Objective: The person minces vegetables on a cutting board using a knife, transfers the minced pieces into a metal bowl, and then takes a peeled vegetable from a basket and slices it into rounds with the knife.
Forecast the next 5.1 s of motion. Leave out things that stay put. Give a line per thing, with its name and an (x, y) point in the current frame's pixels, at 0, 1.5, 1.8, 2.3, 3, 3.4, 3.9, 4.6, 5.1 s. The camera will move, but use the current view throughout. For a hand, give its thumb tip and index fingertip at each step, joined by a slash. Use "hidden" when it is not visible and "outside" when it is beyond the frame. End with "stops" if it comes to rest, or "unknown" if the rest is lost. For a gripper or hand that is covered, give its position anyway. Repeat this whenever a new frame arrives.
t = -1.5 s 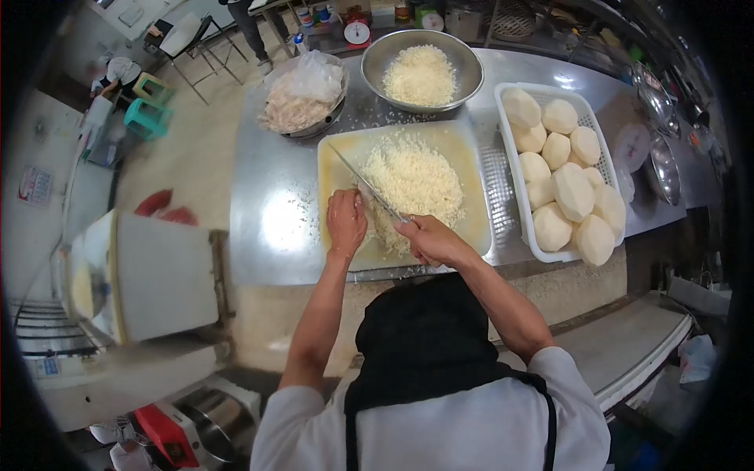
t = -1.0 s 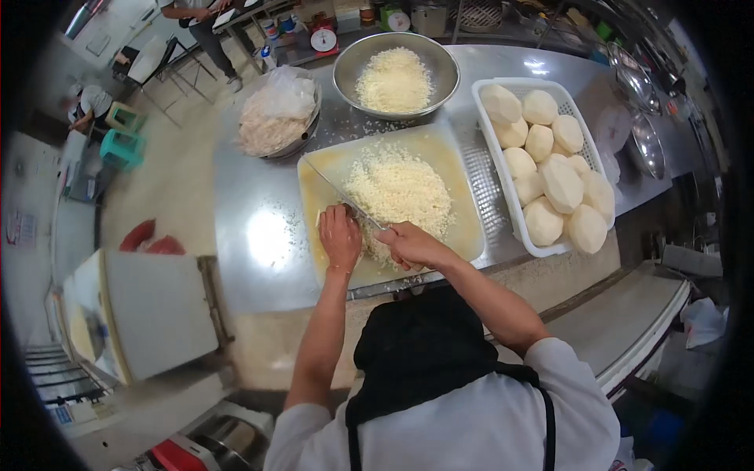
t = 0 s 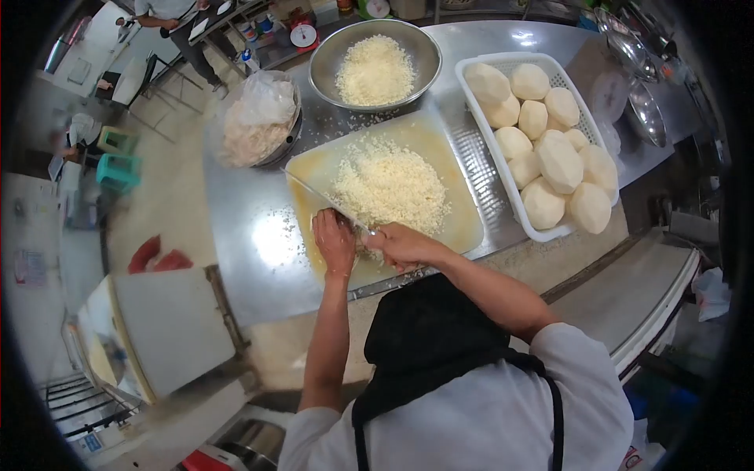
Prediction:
large kitchen knife: (333, 204) (338, 211) (342, 211) (353, 218) (346, 220) (343, 210) (340, 214) (337, 214) (336, 218)
left hand: (342, 221)/(338, 214) (333, 232)/(333, 220) (362, 253)/(334, 218) (351, 237)/(332, 213) (343, 221)/(339, 211) (335, 219)/(330, 207) (323, 216)/(321, 209) (337, 217)/(331, 211) (334, 223)/(331, 216)
right hand: (364, 236)/(382, 255) (367, 238)/(384, 252) (370, 236)/(385, 252) (383, 256)/(390, 268) (361, 253)/(372, 270) (359, 244)/(369, 262) (367, 242)/(383, 256) (365, 245)/(381, 259) (363, 243)/(376, 253)

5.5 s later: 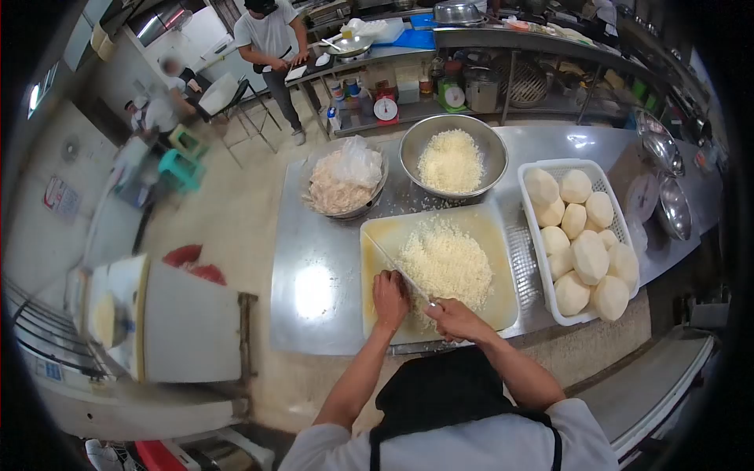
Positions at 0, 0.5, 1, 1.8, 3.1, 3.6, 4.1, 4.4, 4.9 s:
large kitchen knife: (404, 276) (403, 275) (405, 274) (414, 282) (417, 286) (412, 281) (408, 276) stops
left hand: (401, 280)/(399, 273) (385, 301)/(383, 297) (403, 308)/(392, 280) (406, 274)/(396, 266) (396, 282)/(395, 275) (397, 279)/(395, 271) (398, 282)/(395, 274) (394, 279)/(392, 273) (391, 284)/(389, 277)

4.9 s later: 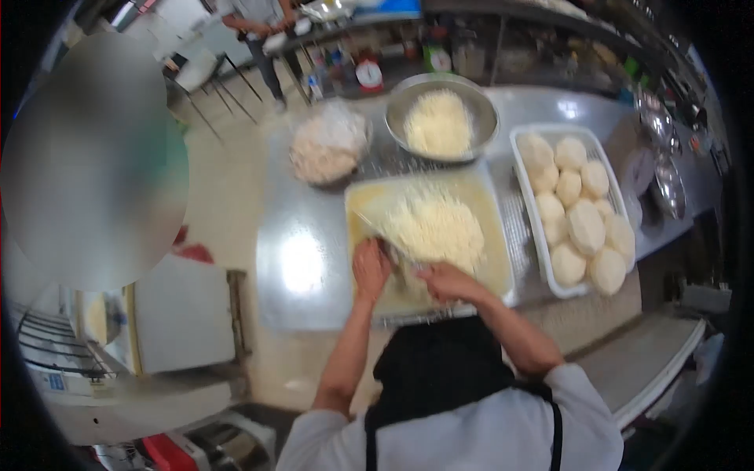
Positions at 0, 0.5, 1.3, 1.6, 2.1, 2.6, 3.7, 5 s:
large kitchen knife: (392, 247) (390, 243) (393, 250) (389, 247) (388, 249) (389, 244) (391, 243) (384, 231)
left hand: (379, 253)/(378, 245) (384, 255)/(382, 247) (385, 255)/(383, 247) (385, 255)/(383, 248) (383, 255)/(384, 247) (378, 252)/(379, 245) (382, 248)/(379, 240) (271, 272)/(264, 256)
right hand: (415, 272)/(423, 286) (408, 269)/(420, 286) (408, 278)/(413, 292) (403, 276)/(410, 291) (400, 281)/(402, 297) (408, 272)/(418, 291) (410, 274)/(414, 284) (411, 274)/(406, 275)

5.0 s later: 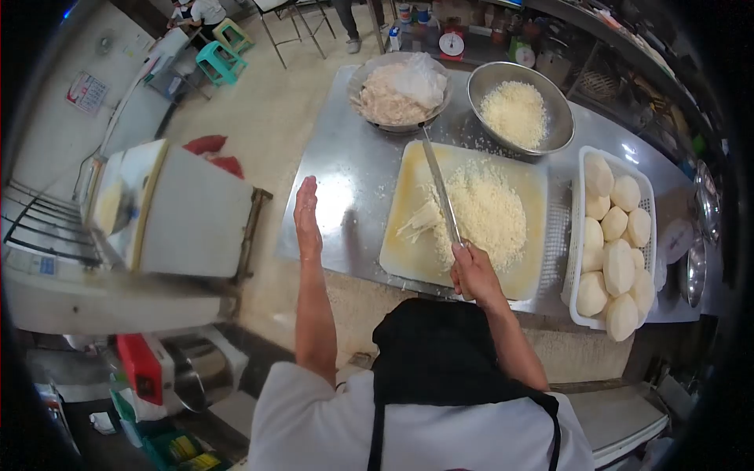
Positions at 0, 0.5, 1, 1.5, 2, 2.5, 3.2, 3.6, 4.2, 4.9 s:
large kitchen knife: (441, 193) (455, 206) (503, 197) (454, 231) (441, 201) (441, 207) (438, 199) (440, 216) (449, 211) (442, 210)
left hand: (310, 198)/(306, 181) (354, 195)/(349, 177) (444, 152)/(446, 127) (418, 212)/(419, 205) (429, 214)/(429, 206) (419, 209)/(421, 200) (425, 211)/(426, 202) (424, 214)/(424, 205) (427, 221)/(429, 200) (427, 218)/(427, 207)
right hand: (454, 245)/(446, 245) (462, 250)/(459, 267) (504, 238)/(495, 260) (463, 279)/(457, 278) (450, 245)/(450, 261) (446, 244)/(444, 253) (450, 241)/(451, 259) (445, 242)/(444, 262) (453, 237)/(450, 256) (450, 250)/(446, 256)

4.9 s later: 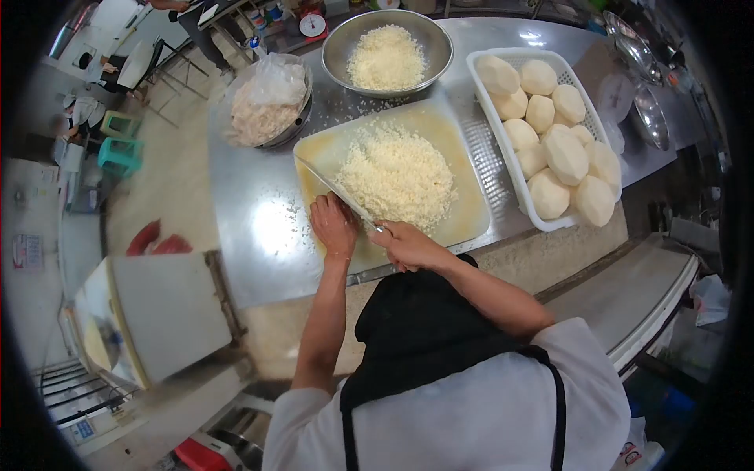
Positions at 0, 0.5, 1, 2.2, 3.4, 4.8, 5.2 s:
right hand: (371, 233)/(375, 238) (371, 222)/(384, 237) (365, 230)/(380, 247) (368, 226)/(375, 237) (368, 228)/(372, 235) (365, 236)/(367, 220) (365, 235)/(370, 221)

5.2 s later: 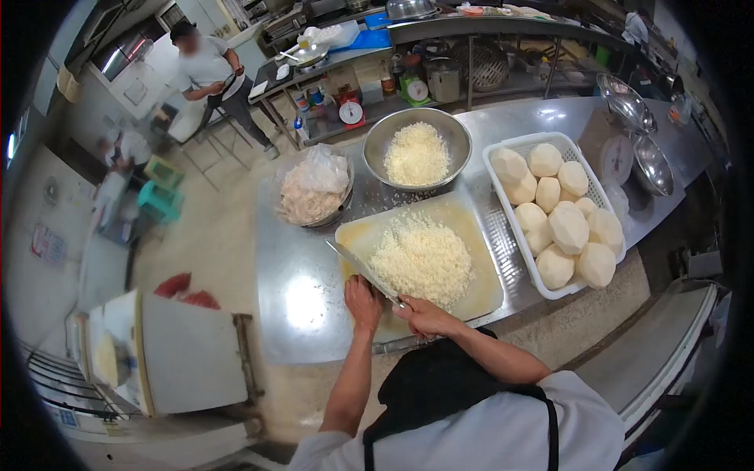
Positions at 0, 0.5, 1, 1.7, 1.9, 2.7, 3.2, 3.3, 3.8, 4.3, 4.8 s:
large kitchen knife: (370, 277) (369, 276) (371, 274) (382, 283) (390, 283) (382, 286) (384, 282) (379, 278) (370, 277) (374, 280) (380, 281)
left hand: (371, 286)/(367, 281) (372, 286)/(367, 280) (359, 287)/(352, 271) (385, 268)/(391, 237) (372, 251)/(375, 243) (376, 286)/(371, 277) (377, 285)/(372, 272) (377, 289)/(370, 276) (376, 287)/(374, 279) (375, 293)/(372, 283) (378, 294)/(371, 279)
right hand: (394, 308)/(399, 297) (394, 308)/(399, 296) (395, 306)/(396, 302) (396, 302)/(397, 304) (405, 300)/(410, 315) stops

